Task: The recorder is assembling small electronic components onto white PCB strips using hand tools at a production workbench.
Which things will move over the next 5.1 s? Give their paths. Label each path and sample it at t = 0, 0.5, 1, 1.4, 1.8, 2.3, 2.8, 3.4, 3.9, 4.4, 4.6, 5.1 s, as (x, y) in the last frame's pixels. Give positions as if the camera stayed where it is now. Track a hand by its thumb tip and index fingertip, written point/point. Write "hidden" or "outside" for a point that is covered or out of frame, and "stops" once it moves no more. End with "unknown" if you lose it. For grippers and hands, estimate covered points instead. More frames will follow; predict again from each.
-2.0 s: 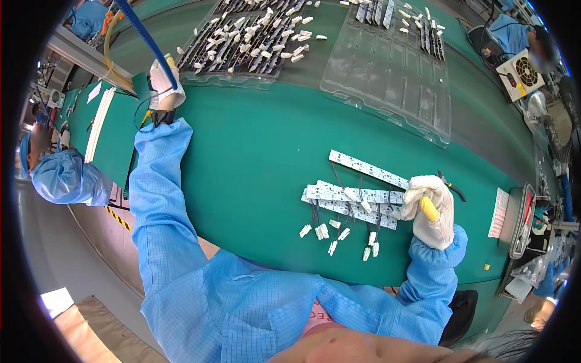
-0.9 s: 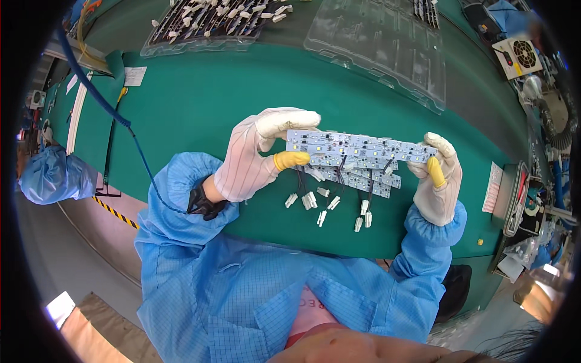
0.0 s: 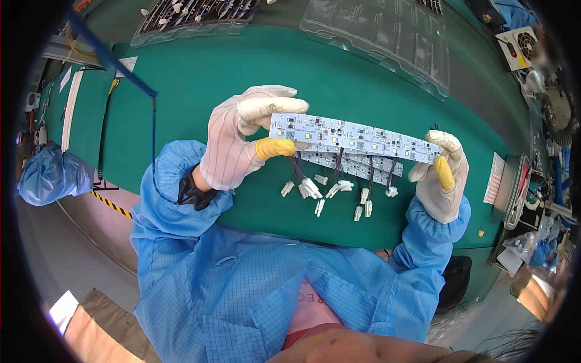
white LED circuit strip with wires: (358, 138) (351, 136) (355, 138) (356, 137) (356, 139) (357, 134) (350, 139) (349, 124) (350, 126) (347, 122) (357, 121) (354, 123)
left hand: (297, 157)/(301, 108) (279, 139)/(286, 92) (263, 130)/(275, 86) (271, 122)/(284, 88) (267, 123)/(274, 74) (270, 117)/(278, 76) (289, 158)/(295, 98) (282, 120)/(289, 77) (290, 93)/(286, 65) (267, 123)/(281, 81) (274, 108)/(288, 96) (267, 103)/(282, 77)
right hand: (445, 163)/(432, 135) (439, 173)/(430, 138) (429, 173)/(423, 142) (441, 179)/(421, 143) (427, 181)/(424, 144) (432, 177)/(424, 141) (445, 177)/(425, 135) (431, 156)/(420, 132) (428, 182)/(415, 138) (415, 147)/(412, 124) (427, 147)/(417, 136) (416, 149)/(411, 154)

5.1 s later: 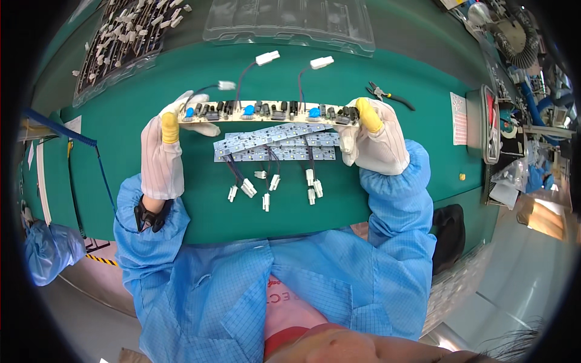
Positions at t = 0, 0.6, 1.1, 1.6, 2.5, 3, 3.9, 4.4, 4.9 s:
white LED circuit strip with wires: (270, 112) (240, 116) (144, 127) stops
white LED circuit strip with wires: (274, 134) (274, 134) (287, 177) (280, 126) (278, 137) (278, 133) (276, 136) (279, 131) (290, 115)
left hand: (174, 125)/(195, 94) (150, 114)/(168, 98) (139, 128)/(176, 87) (209, 117)/(209, 79) outside outside outside outside (169, 51)/(218, 32)
right hand: (345, 115)/(344, 122) (332, 148)/(326, 104) (350, 138)/(345, 114) (356, 105)/(347, 94) (346, 116)/(343, 104) (349, 112)/(342, 100) (347, 114)/(340, 101) (350, 112)/(342, 99) (375, 105)/(363, 91)

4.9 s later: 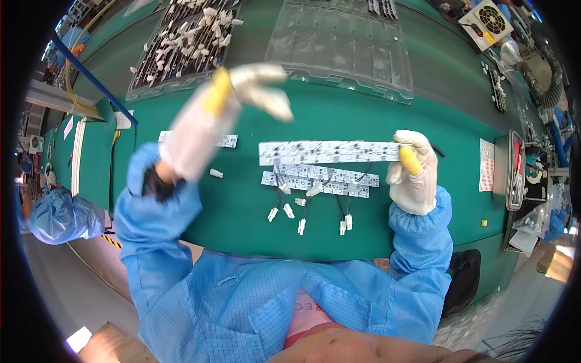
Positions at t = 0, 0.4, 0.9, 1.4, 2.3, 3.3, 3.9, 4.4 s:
white LED circuit strip with wires: (332, 152) (333, 155) (328, 159) (322, 159) (320, 156) (315, 147) (316, 152) (315, 156)
left hand: (240, 82)/(278, 69) (282, 181)/(280, 142) (275, 186)/(276, 141) (258, 182)/(265, 133) (239, 147)/(246, 115) (257, 156)/(259, 121) (250, 165)/(260, 126) (248, 133)/(249, 113)
right hand: (406, 149)/(397, 136) (408, 149)/(395, 135) (411, 159)/(401, 138) (414, 162)/(399, 146) (411, 183)/(382, 154) (410, 171)/(390, 142) (413, 169)/(391, 140) (396, 185)/(377, 155)

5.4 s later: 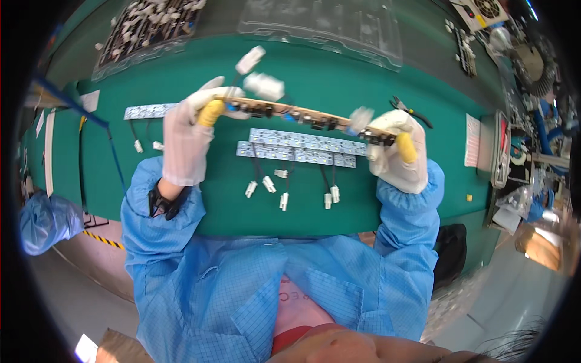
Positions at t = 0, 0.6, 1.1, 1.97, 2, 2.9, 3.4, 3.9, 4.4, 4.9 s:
white LED circuit strip with wires: (305, 117) (300, 111) (166, 103) (161, 98) stops
white LED circuit strip with wires: (310, 142) (310, 142) (309, 142) (308, 120) (308, 120) (304, 122) (308, 122) (308, 119) (298, 123) (298, 113)
left hand: (220, 106)/(228, 92) (212, 113)/(233, 89) (122, 97)/(128, 85) (242, 151)/(244, 102) (242, 151)/(243, 102) (216, 131)/(225, 88) (211, 119)/(217, 80) (211, 111)/(219, 81) (229, 148)/(230, 93) (220, 117)/(226, 79)
right hand: (387, 136)/(374, 125) (390, 115)/(372, 113) (353, 156)/(348, 135) (404, 123)/(387, 100) (403, 123)/(387, 100) (393, 138)/(385, 118) (395, 147)/(376, 118) (399, 147)/(376, 115) (414, 143)/(379, 106) (402, 143)/(381, 111)

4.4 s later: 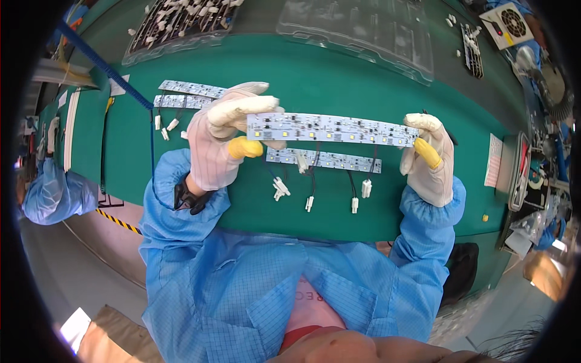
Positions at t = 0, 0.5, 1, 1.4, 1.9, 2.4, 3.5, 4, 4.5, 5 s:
white LED circuit strip with wires: (334, 129) (335, 119) (337, 116) (336, 121) (334, 122) (256, 83) (210, 75) stops
bunch of wired circuit strips: (472, 51) (472, 51) (472, 51) (472, 51) (472, 51) (472, 51) (438, 29) (339, 132) stops
white LED circuit strip with wires: hidden hidden hidden hidden hidden hidden hidden (339, 103) (356, 102) (338, 116)
left hand: (264, 145)/(269, 92) (258, 114)/(265, 77) (255, 125)/(274, 95) (254, 98)/(267, 85) (248, 104)/(266, 86) (180, 74)/(191, 55) (273, 114)/(276, 84) (312, 155)/(320, 135) (245, 115)/(264, 53) (279, 140)/(282, 96)
right hand: (440, 158)/(409, 119) (429, 158)/(411, 124) (423, 129)/(404, 116) (414, 140)/(403, 137) (426, 130)/(403, 140) (406, 144)/(398, 102) (445, 65)/(442, 50) (401, 136)/(395, 107) (425, 137)/(436, 108) (421, 125)/(418, 100)

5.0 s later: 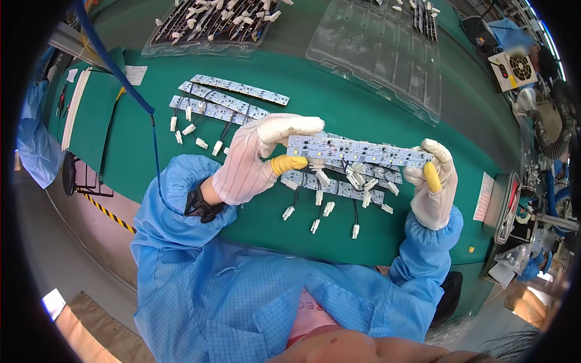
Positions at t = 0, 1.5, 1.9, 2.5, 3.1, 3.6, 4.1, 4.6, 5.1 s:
white LED circuit strip with wires: (360, 152) (354, 149) (356, 151) (349, 141) (348, 144) (360, 144) (352, 141) (241, 70) (267, 87)
white LED circuit strip with wires: hidden hidden hidden hidden hidden hidden hidden (355, 156) (365, 170)
left hand: (306, 167)/(312, 124) (278, 117)/(282, 95) (285, 152)/(290, 104) (286, 137)/(291, 99) (285, 110)/(282, 85) (285, 123)/(292, 113) (282, 118)/(286, 94) (193, 55)/(206, 46) (273, 98)/(285, 67)
right hand: (428, 166)/(426, 142) (429, 191)/(415, 158) (437, 188)/(419, 153) (416, 175)/(417, 150) (417, 188)/(407, 156) (423, 175)/(412, 163) (416, 163)/(404, 166) (412, 165)/(417, 138) (430, 173)/(429, 156)

